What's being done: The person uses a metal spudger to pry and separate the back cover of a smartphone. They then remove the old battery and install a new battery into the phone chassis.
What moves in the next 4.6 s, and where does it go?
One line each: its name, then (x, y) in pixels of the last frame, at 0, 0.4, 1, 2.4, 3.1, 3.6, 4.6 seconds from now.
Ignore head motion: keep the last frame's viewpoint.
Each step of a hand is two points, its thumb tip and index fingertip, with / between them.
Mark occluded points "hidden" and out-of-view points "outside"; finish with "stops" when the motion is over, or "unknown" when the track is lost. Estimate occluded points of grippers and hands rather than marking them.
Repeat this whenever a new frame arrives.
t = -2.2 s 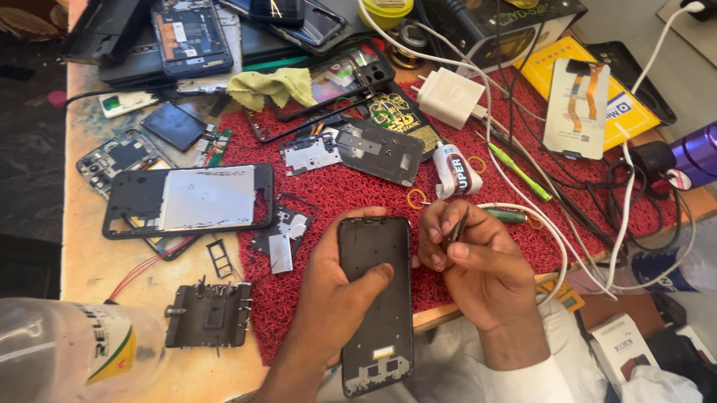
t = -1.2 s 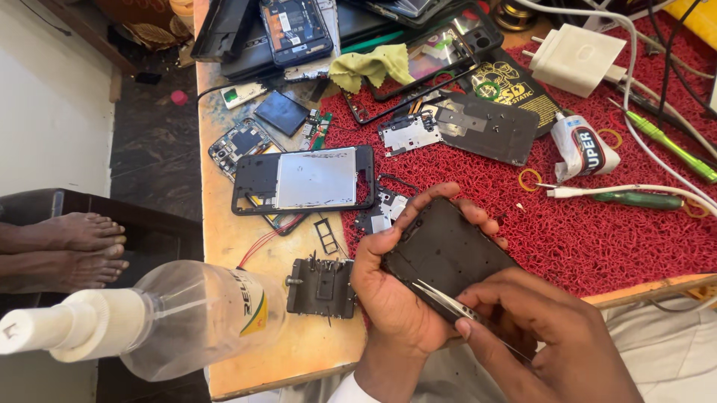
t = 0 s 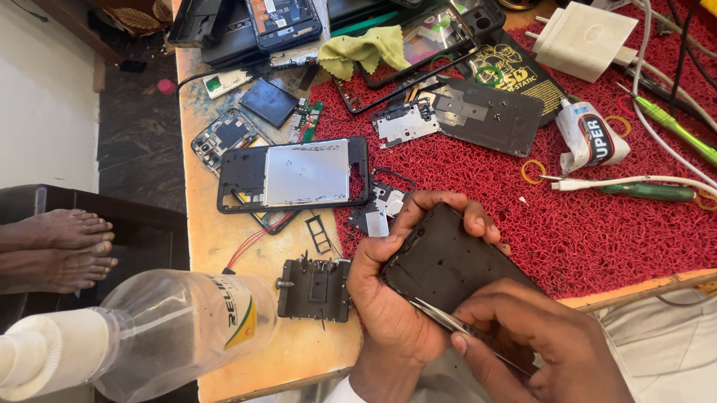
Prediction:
black phone chassis: (462, 280) (464, 281) (463, 282) (469, 282) (485, 255) (479, 255) (478, 248)
metal tweezers: (468, 332) (460, 336) (451, 328) (505, 356) (520, 360) (535, 355) outside
left hand: (389, 237)/(452, 203) (388, 241)/(451, 209) (390, 241)/(452, 208) (426, 267)/(420, 226) (455, 279)/(443, 229) stops
right hand: (461, 347)/(463, 332) (452, 344)/(455, 331) (441, 337)/(448, 320) (497, 370)/(492, 345) (503, 362)/(503, 341) (508, 359)/(505, 333) outside/(613, 400)

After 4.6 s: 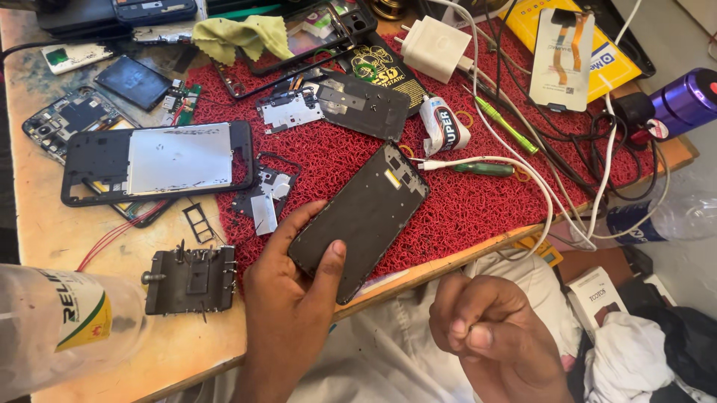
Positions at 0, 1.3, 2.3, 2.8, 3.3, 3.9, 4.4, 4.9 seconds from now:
black phone chassis: (358, 222) (358, 224) (355, 218) (347, 221) (337, 200) (347, 200) (353, 203) (354, 202)
metal tweezers: (465, 336) (459, 344) (426, 387) (446, 338) (404, 268) (408, 236) (404, 240) (401, 240)
left hand: (339, 247)/(327, 206) (339, 247)/(327, 207) (334, 244)/(322, 207) (325, 248)/(317, 211) (318, 237)/(319, 202) (323, 233)/(326, 203) stops
right hand: (482, 338)/(463, 331) (473, 349)/(457, 345) (435, 355)/(421, 363) (437, 351)/(434, 334) (420, 284)/(387, 273) (389, 281)/(368, 269) (398, 292)/(363, 264) (398, 295)/(360, 265)

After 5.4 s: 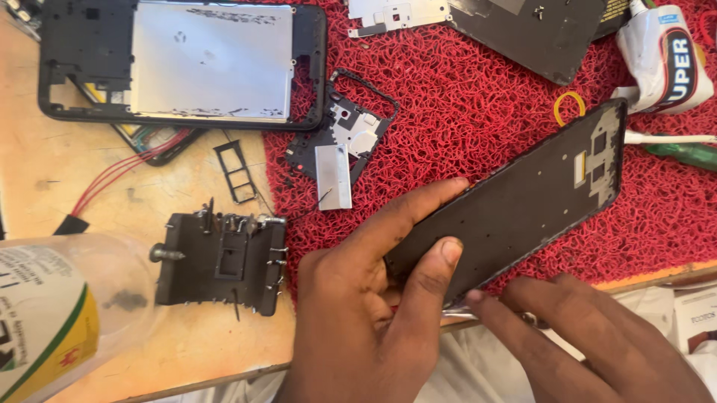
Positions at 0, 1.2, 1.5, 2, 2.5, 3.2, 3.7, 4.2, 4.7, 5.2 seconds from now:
black phone chassis: (510, 205) (499, 229) (495, 232) (495, 232) (491, 234) (502, 228) (493, 240) (491, 236) (494, 223) (489, 224)
metal tweezers: (510, 317) (494, 312) (500, 316) (501, 309) (500, 309) (542, 316) (537, 276) (515, 318) (468, 323) (614, 201)
left hand: (448, 248)/(458, 189) (448, 259)/(456, 193) (446, 260)/(453, 198) (442, 262)/(451, 201) (442, 265)/(451, 201) (454, 259)/(460, 198) (444, 264)/(451, 200) (444, 258)/(451, 197) (440, 251)/(445, 193) (415, 236)/(410, 178)
right hand: (527, 352)/(484, 301) (510, 356)/(494, 311) (495, 354)/(495, 325) (483, 342)/(492, 322) (473, 339)/(484, 330) (515, 351)/(529, 306) (521, 318)/(527, 295) (497, 352)/(505, 326) (467, 350)/(474, 316) (698, 239)/outside

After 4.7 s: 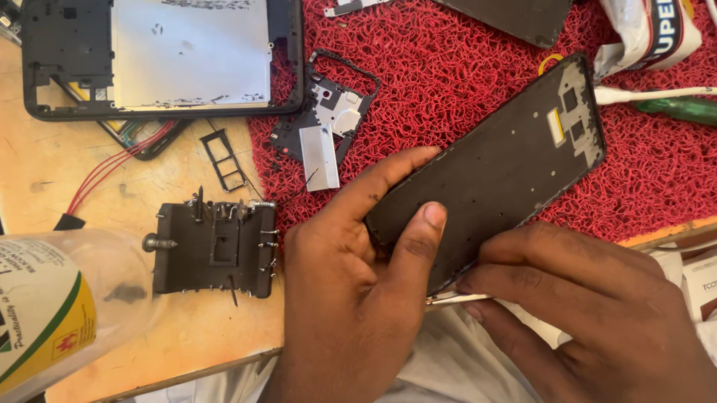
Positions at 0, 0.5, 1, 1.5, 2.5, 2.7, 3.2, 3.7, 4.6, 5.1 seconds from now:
black phone chassis: (486, 177) (485, 189) (501, 168) (524, 181) (462, 94) (462, 94) (426, 112) (436, 79) (559, 246) (559, 246)
metal tweezers: (476, 298) (630, 164) (640, 84) outside outside stops
left hand: (436, 211)/(437, 156) (413, 206)/(404, 151) (431, 179)/(438, 122) (446, 185)/(464, 134) (417, 158)/(409, 119) (394, 165)/(388, 122) (360, 126)/(334, 74) (384, 98)/(351, 43) outside outside
right hand: (473, 312)/(477, 278) (693, 180)/outside outside outside (638, 385)/(667, 388) (570, 366)/(607, 353) outside outside unknown

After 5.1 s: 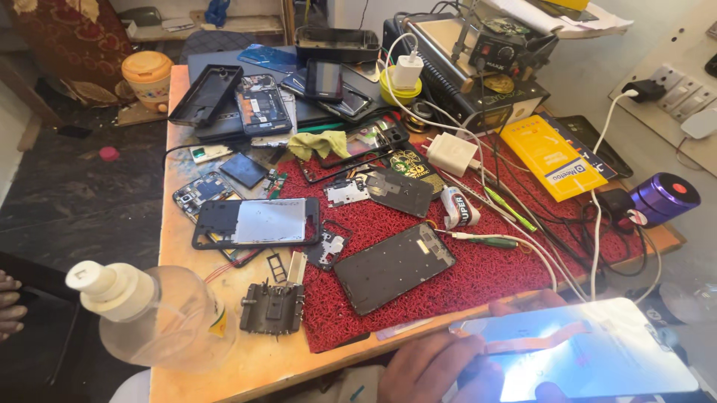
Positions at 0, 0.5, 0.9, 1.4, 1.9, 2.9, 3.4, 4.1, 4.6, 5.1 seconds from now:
black phone chassis: (394, 268) (412, 264) (451, 244) (480, 199) (479, 198) (390, 264) (392, 259) (388, 259) (398, 262) (396, 251)
replacement screen with orange flex cables: (577, 353) (655, 334) (661, 326) (595, 291) (581, 290) (527, 301) (524, 305) (533, 313) (529, 316) (438, 241)
white phone battery with green tab: hidden hidden hidden hidden (496, 214) (427, 270) stops
left hand: (485, 375)/(491, 365) (403, 321)/(380, 233) (453, 270)/(418, 202) (475, 140)/(455, 130) (471, 185)/(473, 156) (395, 248)/(393, 219) (395, 241)/(385, 212) (399, 218)/(398, 221) (397, 249)/(400, 219) (426, 290)/(370, 255)
right hand: (623, 391)/(624, 290) (638, 375)/(655, 280) outside/(684, 277) (707, 284)/(606, 242) (683, 284)/(571, 250) (611, 278)/(526, 262) (615, 287)/(529, 270) (624, 295)/(534, 280) (619, 299)/(535, 278) (462, 236)/(448, 229)

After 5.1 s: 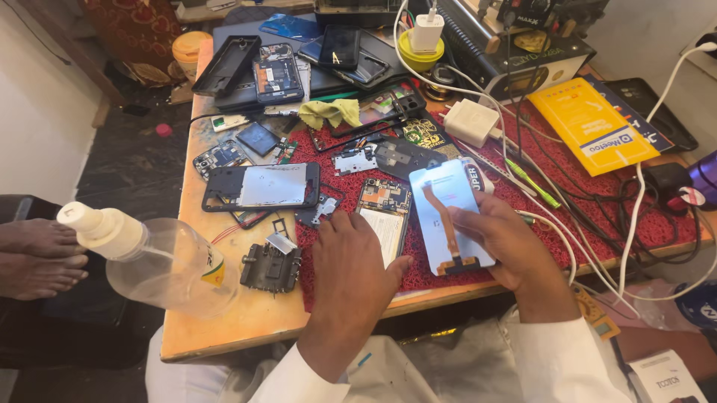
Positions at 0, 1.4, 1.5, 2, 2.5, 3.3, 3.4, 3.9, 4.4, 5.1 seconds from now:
black phone chassis: (381, 224) (315, 254) (315, 254) (315, 254) (315, 254) (315, 254) (315, 254) (315, 254) (404, 227) (365, 188)
replacement screen with orange flex cables: (451, 218) (383, 232) (383, 232) (383, 232) (383, 232) (383, 232) (383, 232) (383, 232) (478, 218) (434, 191)
white phone battery with green tab: (383, 233) (444, 341) (421, 382) outside outside outside outside outside hidden hidden
dark blue smartphone: hidden hidden (612, 369) outside outside outside outside hidden hidden hidden
left hand: (409, 263)/(354, 228) (359, 308)/(314, 266) (356, 325)/(316, 287) (432, 401)/(424, 358) outside/(460, 378) outside/(451, 369) outside/(452, 371) (527, 363)/(509, 302) (423, 262)/(386, 198) (364, 194)/(339, 160)
right hand: (453, 209)/(444, 203) (483, 321)/(490, 332) (453, 344)/(450, 346) outside outside outside outside outside (437, 249)/(487, 207) (413, 193)/(439, 193)

